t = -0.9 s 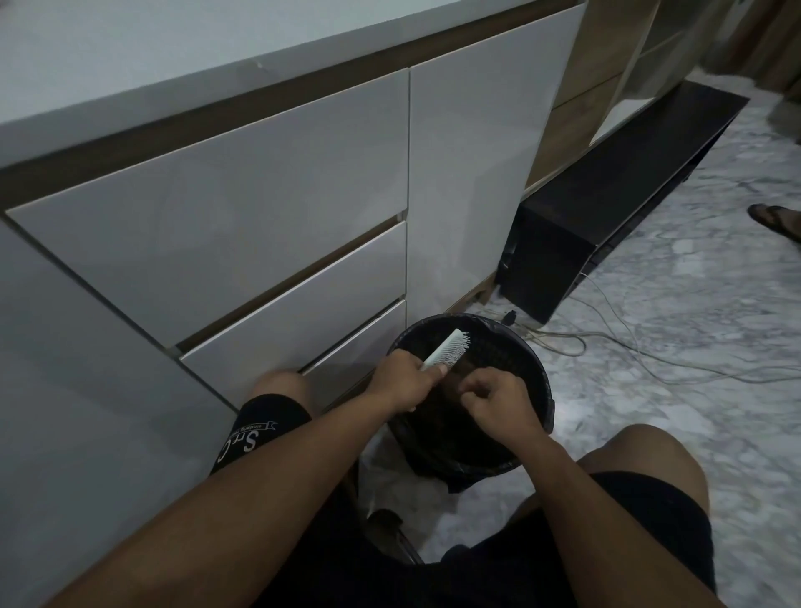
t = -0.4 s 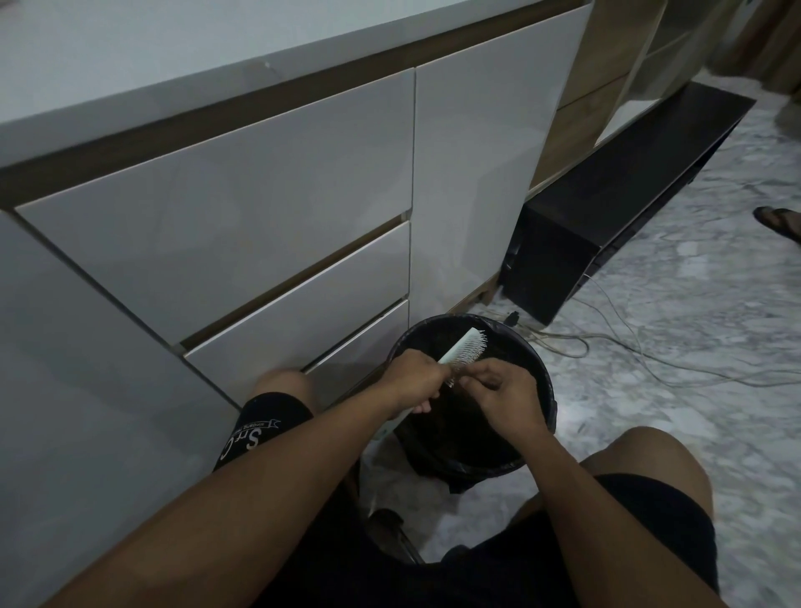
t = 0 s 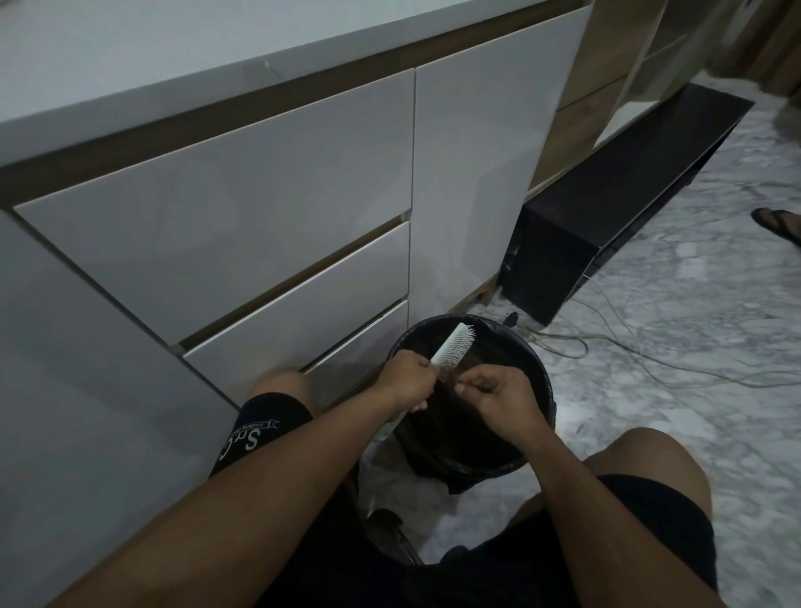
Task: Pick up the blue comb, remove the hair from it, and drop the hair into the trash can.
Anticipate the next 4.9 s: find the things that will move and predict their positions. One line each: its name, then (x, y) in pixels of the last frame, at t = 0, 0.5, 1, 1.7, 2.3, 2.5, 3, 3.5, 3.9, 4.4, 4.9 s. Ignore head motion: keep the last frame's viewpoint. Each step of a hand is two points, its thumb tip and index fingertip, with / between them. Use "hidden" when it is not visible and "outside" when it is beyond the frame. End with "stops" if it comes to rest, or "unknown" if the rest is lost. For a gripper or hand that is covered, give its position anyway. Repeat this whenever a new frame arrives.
light blue comb: (437, 362) (445, 368) (438, 365) (433, 358) (450, 371) (437, 364) (442, 365) (439, 362) (430, 347) (438, 351) (449, 353)
tuft of brown hair: (451, 380) (455, 381) (463, 380) (461, 390) (460, 395) (462, 392) (475, 382) (478, 366) (504, 360) hidden hidden
left hand: (433, 366)/(439, 385) (429, 380)/(438, 384) (433, 369)/(437, 382) (425, 367)/(426, 379) (439, 376)/(444, 392) (425, 371)/(429, 379) (434, 377)/(435, 381) (437, 373)/(436, 370) (431, 359)/(425, 359) (437, 360)/(436, 362) (449, 364)/(448, 361)
right hand: (456, 388)/(453, 382) (458, 388)/(459, 380) (466, 385)/(474, 356) (469, 391)/(458, 386) (461, 388)/(456, 391) (466, 384)/(459, 386) (486, 372)/(479, 369) (488, 350)/(483, 351) (510, 346)/(504, 348) (500, 354)/(507, 341) (472, 340)/(480, 344)

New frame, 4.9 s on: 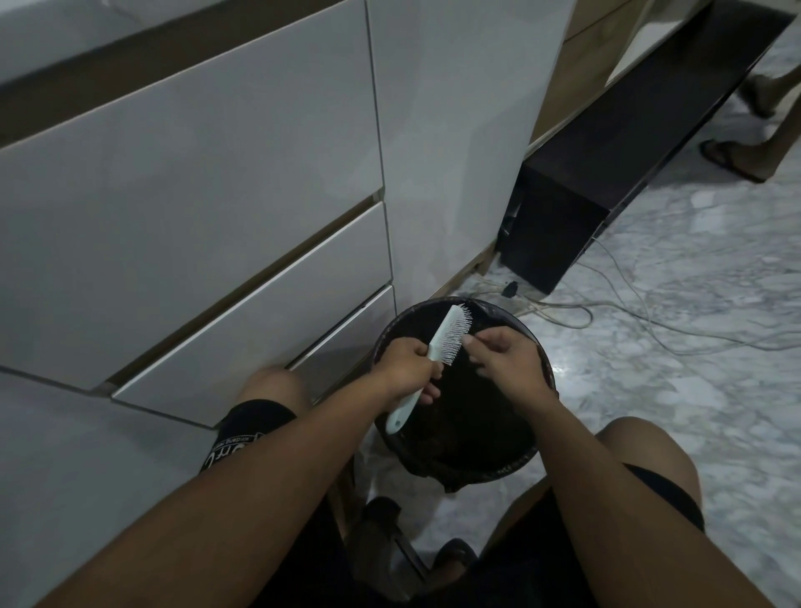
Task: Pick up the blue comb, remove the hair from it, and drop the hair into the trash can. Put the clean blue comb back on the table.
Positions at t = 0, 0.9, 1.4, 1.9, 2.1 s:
light blue comb: (437, 355) (431, 350) (400, 317) (345, 206) (282, 78)
left hand: (437, 368)/(436, 363) (421, 373)/(422, 357) (392, 340)/(391, 327) (341, 248)/(320, 217) (269, 125)/(236, 81)
right hand: (462, 340)/(472, 342) (479, 306)/(476, 327) (456, 284)/(453, 269) (419, 131)/(416, 129) outside

